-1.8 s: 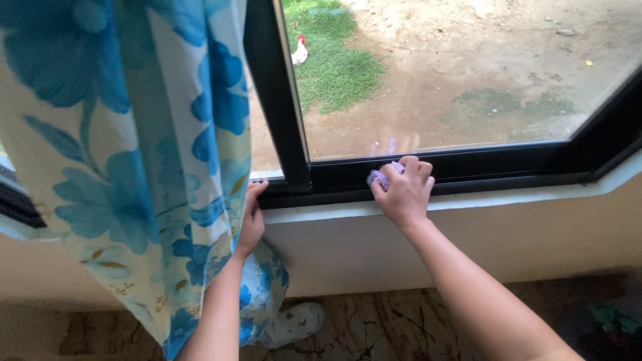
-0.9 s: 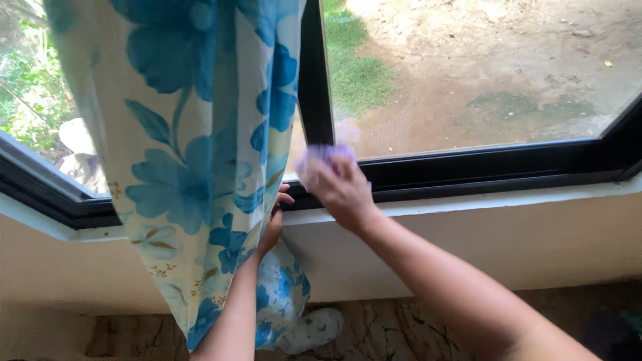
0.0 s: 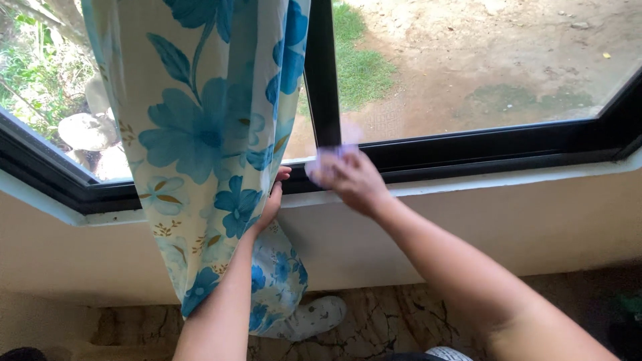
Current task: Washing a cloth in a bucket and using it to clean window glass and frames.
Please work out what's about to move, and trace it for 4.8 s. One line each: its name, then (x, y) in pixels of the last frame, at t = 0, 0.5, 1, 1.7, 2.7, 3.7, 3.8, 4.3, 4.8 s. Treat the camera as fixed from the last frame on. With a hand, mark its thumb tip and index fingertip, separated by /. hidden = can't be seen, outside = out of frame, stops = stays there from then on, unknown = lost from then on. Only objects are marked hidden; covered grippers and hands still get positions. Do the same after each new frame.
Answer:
purple knitted cloth: (329, 164) (377, 177) (415, 164) (462, 157) (383, 172) (478, 162) (504, 160) (458, 177) (327, 196)
left hand: (281, 181)/(288, 170) (268, 183)/(277, 175) (286, 188)/(295, 179) (337, 186)/(347, 178) (333, 186)/(338, 181) (381, 186)/(387, 169) (384, 189)/(389, 172) (353, 212)/(348, 187) (282, 227)/(274, 199)
right hand: (336, 179)/(312, 174) (376, 190)/(363, 190) (400, 171)/(394, 159) (437, 164)/(433, 159) (354, 169)/(351, 162) (482, 169)/(479, 158) (508, 163)/(506, 156) (448, 206)/(436, 189) (321, 218)/(301, 210)

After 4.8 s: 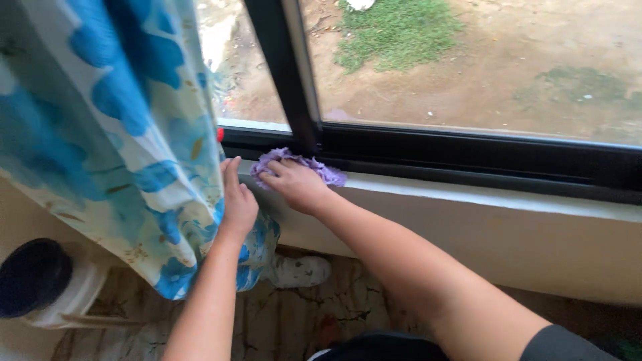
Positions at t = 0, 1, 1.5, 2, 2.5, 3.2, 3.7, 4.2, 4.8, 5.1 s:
purple knitted cloth: (293, 166) (358, 166) (478, 181) (601, 203) (627, 204) (389, 256) (274, 301) (175, 320) (125, 147) (149, 158)
left hand: (242, 188)/(237, 158) (325, 167)/(334, 160) (455, 182)/(461, 176) (550, 213)/(573, 198) (472, 206)/(483, 197) (355, 259)/(364, 233) (250, 310)/(261, 296) (131, 332)/(146, 325) (106, 257)/(116, 246) (104, 209)/(111, 200)
right hand: (282, 188)/(262, 176) (332, 198)/(324, 183) (454, 211)/(448, 194) (608, 217)/(597, 213) (597, 211)/(592, 207) (399, 231)/(378, 227) (281, 280)/(265, 270) (187, 292)/(181, 288) (122, 159)/(112, 148) (149, 173)/(131, 159)

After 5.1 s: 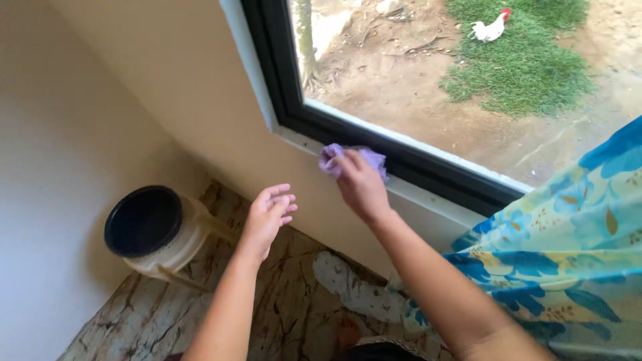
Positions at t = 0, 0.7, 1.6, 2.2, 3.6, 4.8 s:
purple knitted cloth: (351, 160) (459, 203) (593, 260) (406, 180) (308, 140) (146, 239)
left hand: (286, 198)/(288, 188) (350, 167)/(354, 157) (380, 173)/(388, 169) (323, 161)/(324, 143) (255, 164)/(252, 146) (130, 240)/(137, 239)
right hand: (342, 175)/(335, 157) (452, 215)/(447, 199) (599, 275)/(592, 254) (404, 193)/(397, 171) (276, 140)/(275, 130) (148, 223)/(147, 217)

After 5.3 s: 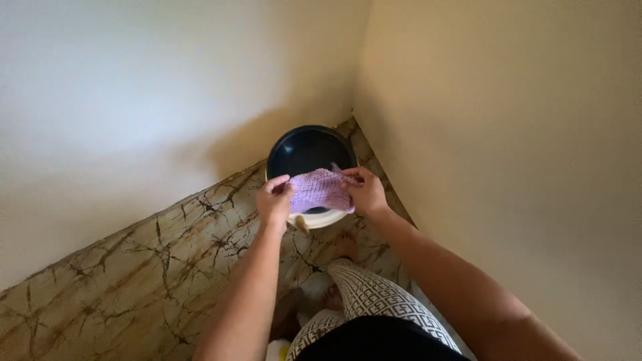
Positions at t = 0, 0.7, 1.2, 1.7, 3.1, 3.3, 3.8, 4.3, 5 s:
purple knitted cloth: (320, 191) (310, 171) (317, 177) (314, 153) (311, 159) (310, 161) (312, 153) (305, 145) (314, 142)
left hand: (292, 186)/(289, 178) (286, 191)/(287, 185) (289, 187)/(291, 184) (298, 177)/(294, 178) (301, 144)/(310, 146) (297, 146)/(308, 150) (301, 141)/(313, 145) (300, 129)/(314, 130) (310, 126)/(323, 128)
right hand: (343, 184)/(345, 172) (333, 192)/(327, 183) (330, 205)/(331, 200) (314, 160)/(315, 162) (315, 139)/(315, 138) (308, 143)/(313, 144) (306, 132)/(310, 128) (290, 120)/(297, 127) (312, 96)/(307, 106)

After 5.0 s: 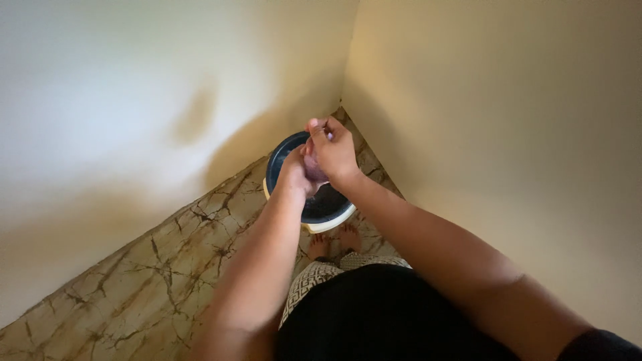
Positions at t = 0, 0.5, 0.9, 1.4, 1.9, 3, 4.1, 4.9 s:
purple knitted cloth: (316, 162) (316, 155) (315, 159) (321, 175) (318, 172) (316, 170) (298, 178) (315, 163)
left hand: (307, 142)/(321, 142) (302, 137)/(317, 136) (294, 137)/(318, 141) (308, 164)/(305, 167) (315, 164)/(310, 169) (312, 158)/(310, 157) (282, 153)/(304, 164) (305, 155)/(302, 155)
right hand: (311, 120)/(307, 130) (314, 114)/(313, 123) (310, 123)/(311, 143) (331, 147)/(323, 152) (324, 167)/(321, 168) (315, 162)/(310, 164) (298, 141)/(300, 164) (327, 142)/(322, 157)

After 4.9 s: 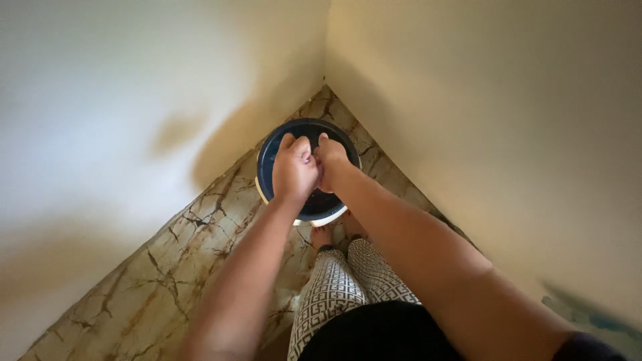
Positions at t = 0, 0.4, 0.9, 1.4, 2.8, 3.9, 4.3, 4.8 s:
purple knitted cloth: (316, 162) (316, 166) (297, 155) (323, 155) (478, 198) (518, 250) (544, 217) (587, 257)
left hand: (304, 157)/(301, 158) (305, 152)/(302, 155) (276, 142)/(285, 153) (294, 148)/(293, 150) (442, 183)/(449, 163) (524, 221)/(505, 212) (584, 213)/(570, 205) outside/(639, 225)
right hand: (324, 135)/(321, 154) (324, 133)/(312, 145) (308, 148)/(308, 141) (338, 149)/(346, 137) (531, 178)/(526, 171) (641, 225)/outside (589, 224)/(550, 223) (639, 255)/(569, 236)

